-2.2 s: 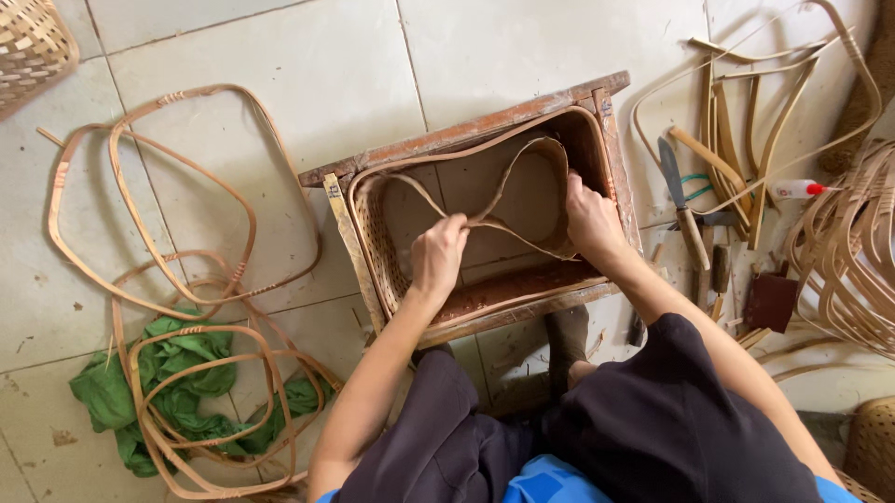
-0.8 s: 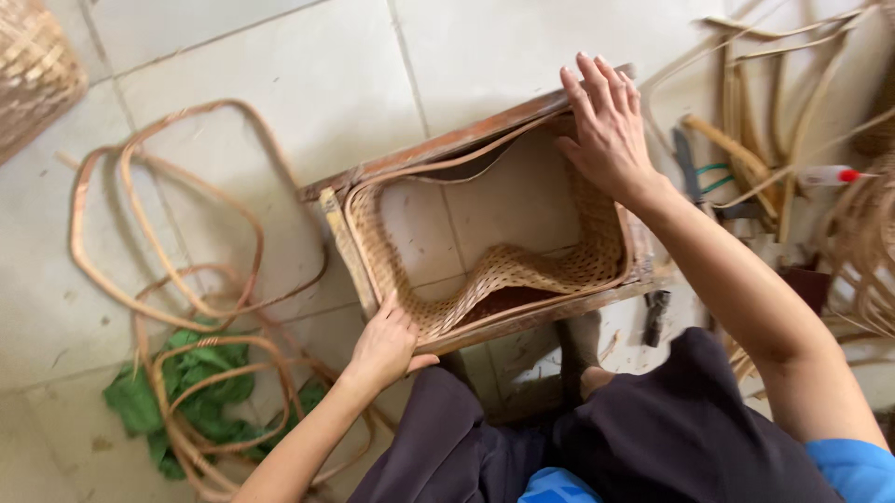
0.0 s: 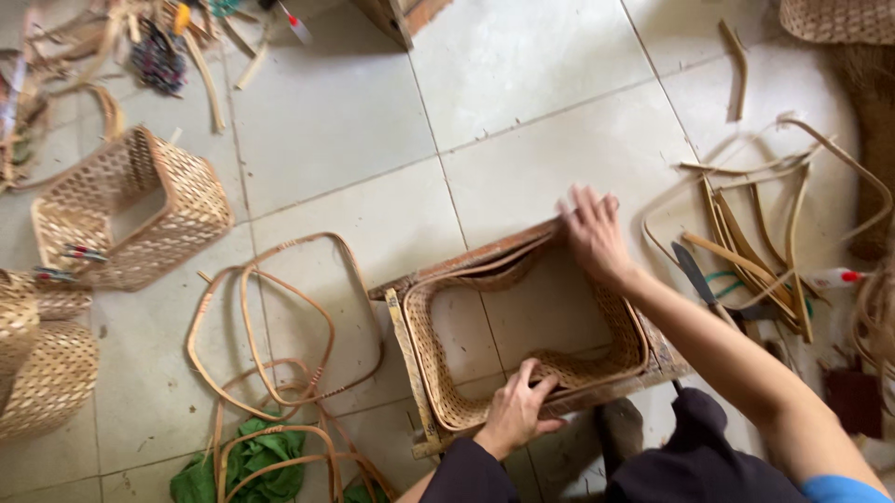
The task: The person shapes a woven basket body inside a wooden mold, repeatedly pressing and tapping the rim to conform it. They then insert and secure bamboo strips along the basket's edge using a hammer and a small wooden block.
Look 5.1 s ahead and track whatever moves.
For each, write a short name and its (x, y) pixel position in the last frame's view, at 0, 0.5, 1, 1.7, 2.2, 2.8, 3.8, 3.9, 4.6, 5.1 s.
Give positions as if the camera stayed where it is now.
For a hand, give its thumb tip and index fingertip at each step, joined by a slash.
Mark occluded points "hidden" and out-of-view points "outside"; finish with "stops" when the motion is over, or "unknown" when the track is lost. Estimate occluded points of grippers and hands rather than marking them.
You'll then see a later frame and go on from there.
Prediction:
left hand: (565, 429)/(553, 378) (563, 426)/(556, 383) (565, 432)/(561, 390) (554, 397)/(555, 384) (522, 279)/(494, 239) (519, 272)/(492, 241) (556, 387)/(564, 373) (558, 377)/(562, 367) (509, 295)/(505, 292) (500, 292)/(497, 295)
right hand: (592, 237)/(563, 201) (521, 381)/(516, 394) (528, 394)/(518, 399) (652, 399)/(674, 389) (506, 317)/(504, 315) (506, 318)/(499, 310) (674, 410)/(631, 353) (673, 411)/(634, 355) (586, 263)/(568, 226) (594, 247)/(590, 198)

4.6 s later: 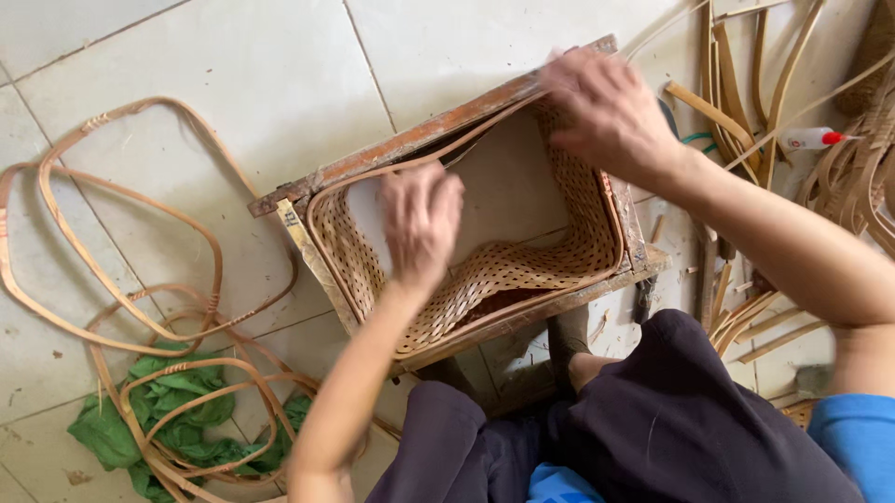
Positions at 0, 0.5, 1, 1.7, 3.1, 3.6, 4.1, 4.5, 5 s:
left hand: (457, 188)/(453, 186) (444, 182)/(441, 187) (522, 292)/(490, 241) (514, 332)/(514, 297) (467, 187)/(429, 119) (461, 174)/(424, 117) (458, 155)/(426, 110) (460, 160)/(425, 114) (463, 165)/(425, 115)
right hand: (560, 141)/(541, 85) (565, 111)/(571, 35) (501, 211)/(491, 199) (478, 296)/(463, 285) (441, 205)/(428, 195) (435, 208)/(441, 202) (423, 187)/(428, 187) (428, 223)/(433, 223) (452, 155)/(445, 136)

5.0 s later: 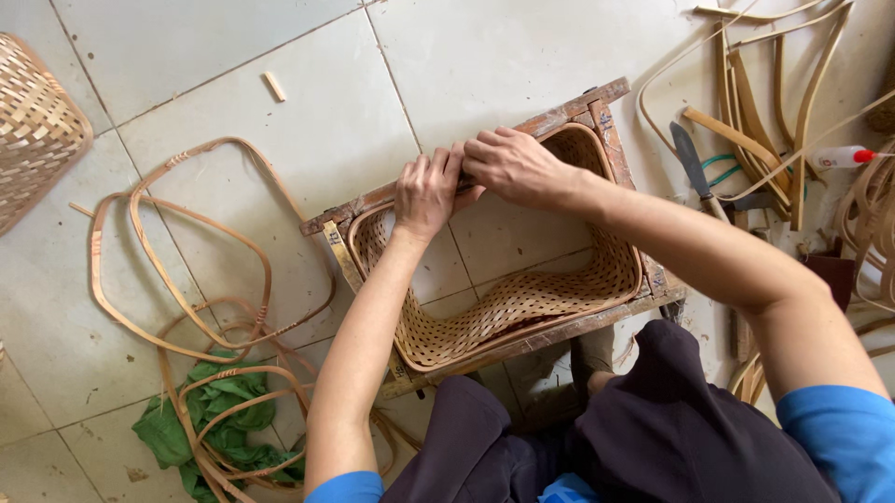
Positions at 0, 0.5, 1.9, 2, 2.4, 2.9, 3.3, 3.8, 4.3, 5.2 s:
left hand: (488, 188)/(453, 144) (490, 180)/(460, 139) (474, 178)/(454, 145) (477, 179)/(453, 147) (461, 165)/(454, 148) (540, 362)/(522, 297) (529, 362)/(531, 323) (488, 201)/(452, 148) (476, 178)/(450, 151) (477, 196)/(445, 158)
right hand: (478, 179)/(471, 162) (474, 296)/(461, 286) (433, 214)/(432, 205) (433, 210)/(429, 196) (448, 199)/(446, 193) (504, 306)/(496, 305) (504, 318)/(488, 306) (463, 219)/(463, 220) (455, 191)/(452, 184) (542, 181)/(526, 181)

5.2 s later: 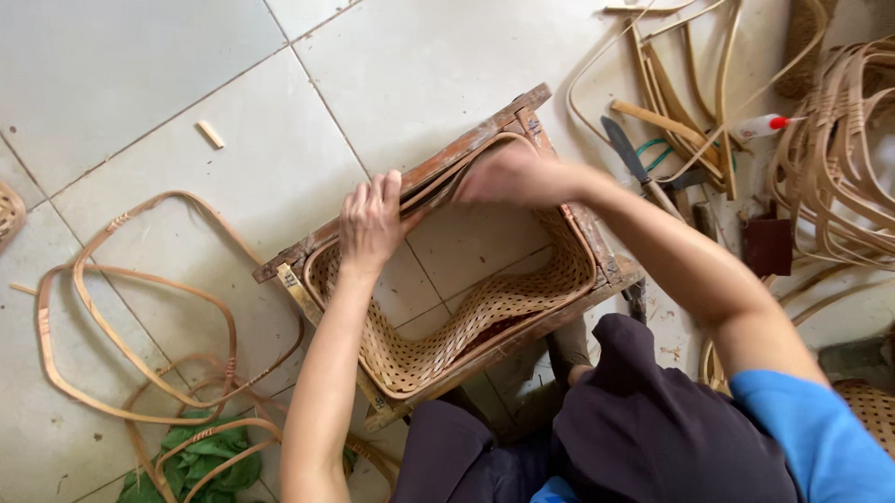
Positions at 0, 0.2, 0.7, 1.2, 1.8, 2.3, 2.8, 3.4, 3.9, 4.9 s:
thin pale bamboo hoop: (696, 77) (696, 77) (703, 71) (799, 63) (547, 117) (458, 220) (469, 251) (454, 251) (456, 240) (460, 259)
left hand: (431, 206)/(394, 175) (442, 227)/(404, 176) (446, 259)/(435, 237) (446, 270)/(443, 254) (508, 285)/(516, 259) (498, 289)/(509, 272) (504, 305)/(512, 296) (485, 311)/(491, 302) (488, 299)/(489, 285) (428, 245)/(421, 245)
right hand: (488, 183)/(474, 186) (587, 130)/(600, 117) (606, 134)/(608, 127) (776, 79)/(766, 78) (820, 161)/(761, 162) (606, 121)/(575, 106) (488, 187)/(483, 184) (499, 141)/(505, 126) (545, 159)/(509, 147) (554, 219)/(525, 183)

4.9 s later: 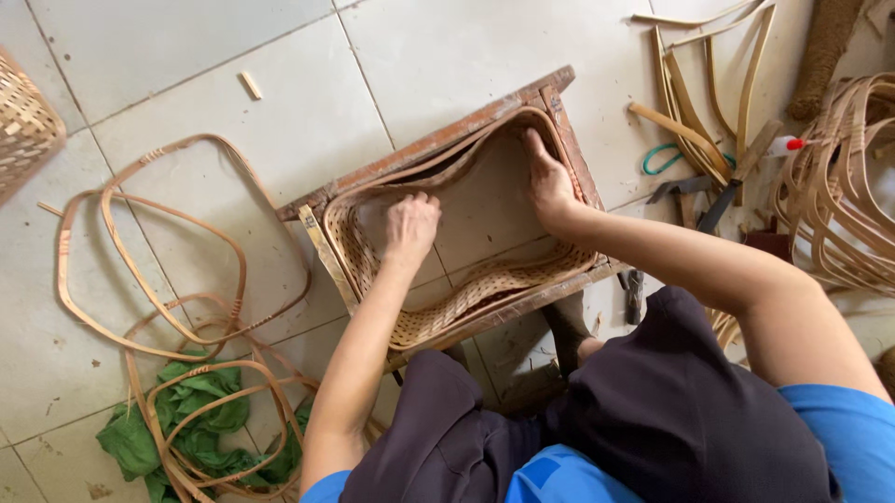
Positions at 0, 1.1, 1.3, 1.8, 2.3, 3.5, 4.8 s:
thin pale bamboo hoop: (461, 224) (457, 227) (458, 228) (459, 226) (461, 222) (462, 219) (460, 203)
left hand: (433, 210)/(427, 210) (438, 173)/(426, 168) (436, 176)/(424, 175) (478, 240)/(473, 219) (492, 330)/(499, 292) (495, 307)/(490, 297) (494, 324)/(490, 285)
right hand: (554, 196)/(531, 159) (563, 179)/(573, 126) (572, 180)/(570, 130) (552, 209)/(529, 172) (496, 290)/(492, 280) (510, 306)/(501, 291) (522, 297)/(498, 285)

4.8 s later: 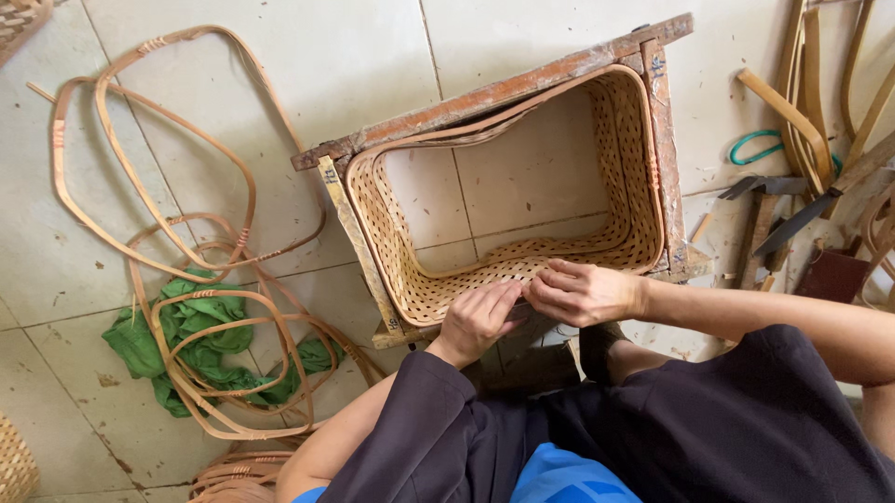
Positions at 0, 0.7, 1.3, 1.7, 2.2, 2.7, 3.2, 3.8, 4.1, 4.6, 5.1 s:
woven bamboo basket body: (503, 196) (485, 219) (459, 200) (470, 210) (499, 181) stops
tan bamboo rim hoop: hidden hidden outside outside (651, 140) (544, 176) (517, 155) (506, 171) (500, 179) (493, 164) (488, 176)
left hand: (512, 321)/(517, 283) (498, 330)/(510, 303) (480, 313)/(496, 288) (497, 322)/(511, 297) (459, 254)/(468, 237) (428, 294)/(427, 279) (437, 318)/(411, 287) (442, 313)/(413, 294) (441, 316)/(411, 299) (443, 315)/(412, 297) (442, 323)/(408, 303)
right hand: (550, 303)/(526, 288) (550, 296)/(537, 279) outside outside (545, 301)/(505, 276) (517, 294)/(470, 276) (504, 258)/(455, 264) (500, 267)/(484, 256) (661, 103)/(677, 105) (644, 87)/(648, 81) (631, 291)/(608, 237)

